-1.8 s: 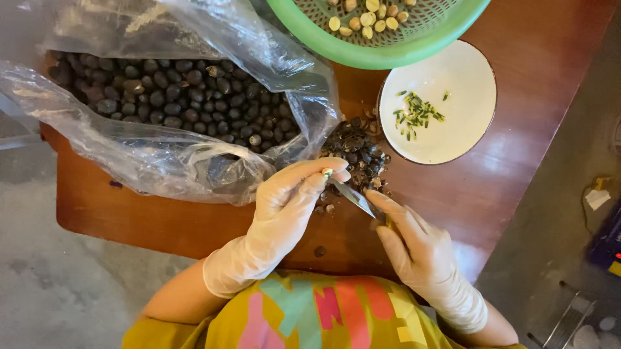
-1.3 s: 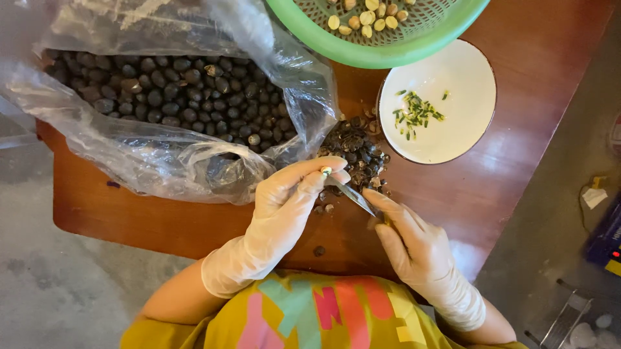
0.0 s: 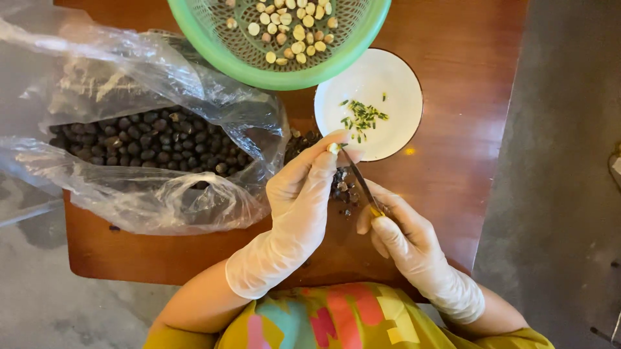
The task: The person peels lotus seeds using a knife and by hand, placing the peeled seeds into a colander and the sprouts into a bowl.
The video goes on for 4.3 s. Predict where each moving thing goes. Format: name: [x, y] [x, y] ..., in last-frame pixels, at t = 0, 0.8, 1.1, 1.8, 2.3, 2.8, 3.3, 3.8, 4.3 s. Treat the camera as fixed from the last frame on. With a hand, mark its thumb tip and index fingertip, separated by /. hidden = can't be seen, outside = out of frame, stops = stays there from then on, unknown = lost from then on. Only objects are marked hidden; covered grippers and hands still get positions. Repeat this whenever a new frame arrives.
yellow-handled knife: [370, 197] [374, 196] [382, 197] [385, 195] [376, 192] [351, 207] [357, 200] [360, 201] [358, 212]
pale peeled lotus seed: [333, 148] [343, 143] [342, 143] [345, 177] hidden hidden hidden hidden hidden
dark-shelled lotus seed: hidden hidden hidden hidden hidden hidden hidden [192, 139] [280, 156]
left hand: [329, 158]/[342, 137] [340, 154]/[349, 130] [338, 152]/[348, 127] [343, 185]/[345, 171] [266, 73]/outside [183, 177]/[160, 152] [207, 139]/[192, 130] [205, 148]/[179, 138] [280, 171]/[283, 155]
right hand: [378, 221]/[365, 185] [381, 219]/[371, 183] [393, 209]/[371, 181] [391, 203]/[361, 201] [379, 202]/[356, 187] [353, 218]/[335, 202] [357, 214]/[340, 194] [361, 220]/[352, 177] [368, 226]/[346, 184]

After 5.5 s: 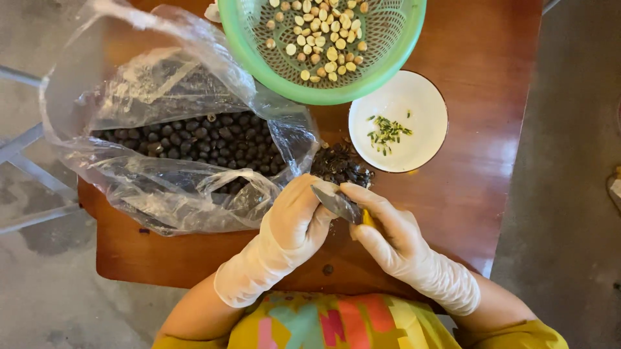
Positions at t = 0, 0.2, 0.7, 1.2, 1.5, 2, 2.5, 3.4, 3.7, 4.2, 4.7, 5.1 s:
left hand: [335, 199]/[335, 196] [330, 203]/[334, 194] [337, 208]/[340, 203] [344, 210]/[344, 206] [345, 207]/[345, 202] [340, 213]/[342, 213] [347, 216]/[343, 205] [349, 218]/[339, 204] [349, 214]/[340, 206] [353, 213]/[345, 198] [347, 206]/[338, 200] [341, 208]/[339, 194]
right hand: [358, 228]/[352, 186] [359, 230]/[353, 189] [364, 223]/[356, 192] [365, 224]/[359, 197] [369, 228]/[360, 202] [365, 232]/[358, 199] [373, 224]/[363, 199] [369, 222]/[363, 200] [371, 227]/[359, 197] [381, 217]/[365, 201] [372, 225]/[355, 190] [368, 227]/[361, 196]

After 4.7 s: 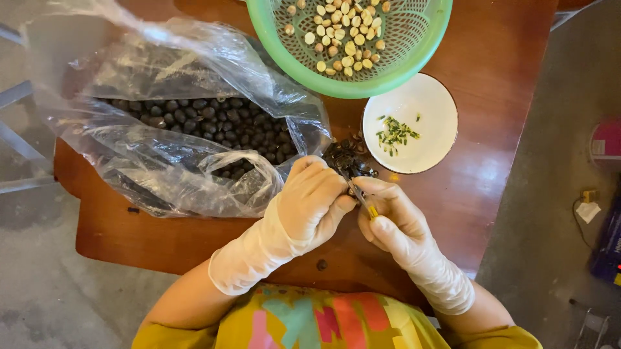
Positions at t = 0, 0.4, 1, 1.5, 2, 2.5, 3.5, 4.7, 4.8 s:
yellow-handled knife: [367, 205] [368, 209] [368, 213] [378, 200] [407, 184] [411, 121] [404, 107] stops
dark-shelled lotus seed: [350, 192] [351, 192] [352, 191] [349, 187] [331, 178] [329, 183] [339, 184] [324, 173] [320, 170]
left hand: [355, 199]/[347, 192] [348, 201]/[349, 186] [346, 198]/[352, 187] [348, 193]/[348, 186] [334, 184]/[331, 180] [333, 186]/[330, 182] [340, 188]/[336, 185] [325, 175]/[326, 172] [320, 172]/[322, 170]
right hand: [377, 220]/[360, 185] [369, 223]/[366, 191] [367, 223]/[368, 193] [386, 207]/[367, 183] [424, 188]/[397, 169] [422, 132]/[412, 86] [386, 150]/[378, 126] [424, 130]/[420, 97] [410, 123]/[407, 87]

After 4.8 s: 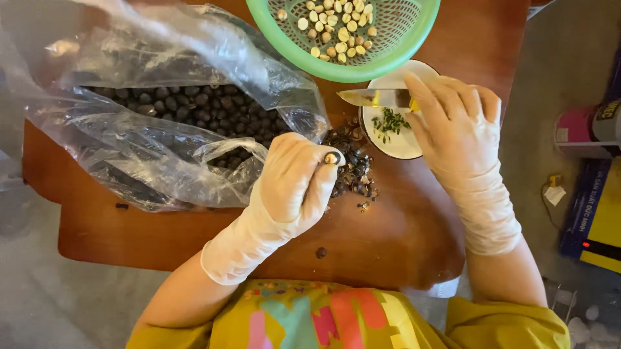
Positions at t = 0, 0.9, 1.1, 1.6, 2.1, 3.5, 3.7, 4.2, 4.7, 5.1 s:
yellow-handled knife: [407, 99] [365, 206] [366, 206] [363, 205] [361, 204] [365, 201] [366, 206] [370, 196] [367, 202] [370, 194]
dark-shelled lotus seed: [332, 158] [346, 182] [346, 184] hidden hidden hidden [349, 187] [350, 189] [345, 183] [341, 178]
left hand: [331, 160]/[334, 158] [340, 192]/[347, 174] [341, 191]/[346, 174] [345, 191]/[348, 178] [348, 202]/[349, 192] [356, 215]/[352, 196] [339, 196]/[344, 182] [352, 198]/[349, 184] [349, 196]/[346, 178] [344, 188]/[346, 173]
right hand: [412, 115]/[412, 78] [366, 223]/[362, 176] [363, 222]/[359, 178] [365, 216]/[359, 185] [366, 213]/[360, 186] [377, 212]/[367, 190] [365, 217]/[362, 180] [381, 209]/[360, 184] [375, 211]/[363, 181] [389, 212]/[370, 167]

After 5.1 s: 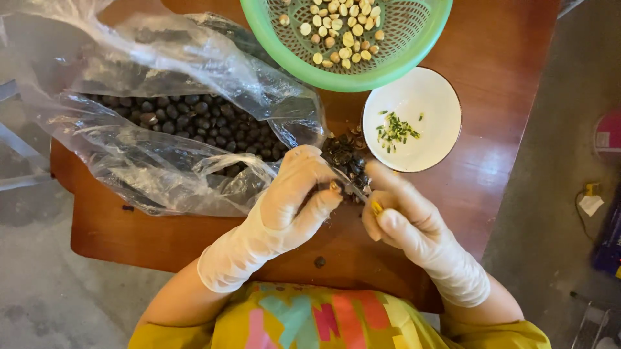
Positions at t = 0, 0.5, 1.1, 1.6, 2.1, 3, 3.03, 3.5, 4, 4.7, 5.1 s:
yellow-handled knife: [369, 201] [361, 214] [361, 211] [365, 203] [370, 208] [364, 192] [364, 192] [362, 204] [363, 200] [368, 212] [369, 209]
left hand: [339, 195]/[340, 181] [341, 196]/[334, 194] [342, 201]/[337, 193] [347, 208]/[339, 196] [333, 196]/[342, 183] [349, 194]/[341, 182] [348, 193]/[341, 182] [340, 197]/[342, 186] [349, 201]/[347, 193] [334, 189]/[337, 181] [342, 201]/[339, 190]
right hand: [387, 220]/[370, 172] [363, 228]/[353, 182] [363, 219]/[360, 191] [376, 219]/[355, 189] [371, 218]/[361, 180] [379, 200]/[353, 177] [378, 199]/[352, 177] [363, 215]/[358, 175] [376, 214]/[357, 185] [369, 224]/[357, 180] [372, 217]/[362, 185]

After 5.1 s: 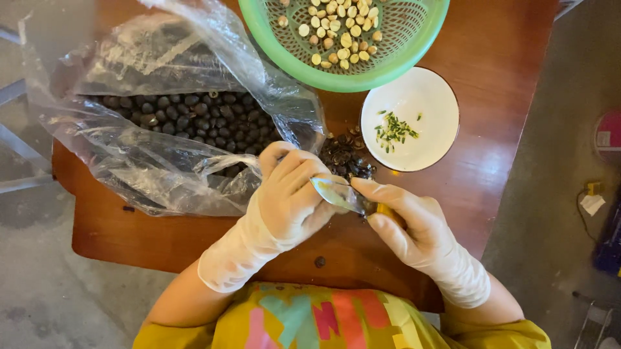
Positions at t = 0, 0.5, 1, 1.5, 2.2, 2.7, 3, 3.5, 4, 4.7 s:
left hand: [345, 199]/[341, 188] [342, 198]/[346, 175] [341, 193]/[343, 177] [353, 211]/[338, 189] [349, 218]/[335, 197] [340, 203]/[344, 206] [353, 206]/[352, 199] [340, 197]/[343, 180] [337, 200]/[344, 193] [339, 193]/[346, 188]
right hand: [375, 215]/[364, 182] [370, 219]/[363, 175] [370, 213]/[361, 182] [378, 217]/[356, 187] [380, 227]/[355, 198] [368, 223]/[359, 193] [371, 217]/[363, 192] [369, 221]/[359, 182] [372, 218]/[360, 183] [367, 215]/[362, 176]

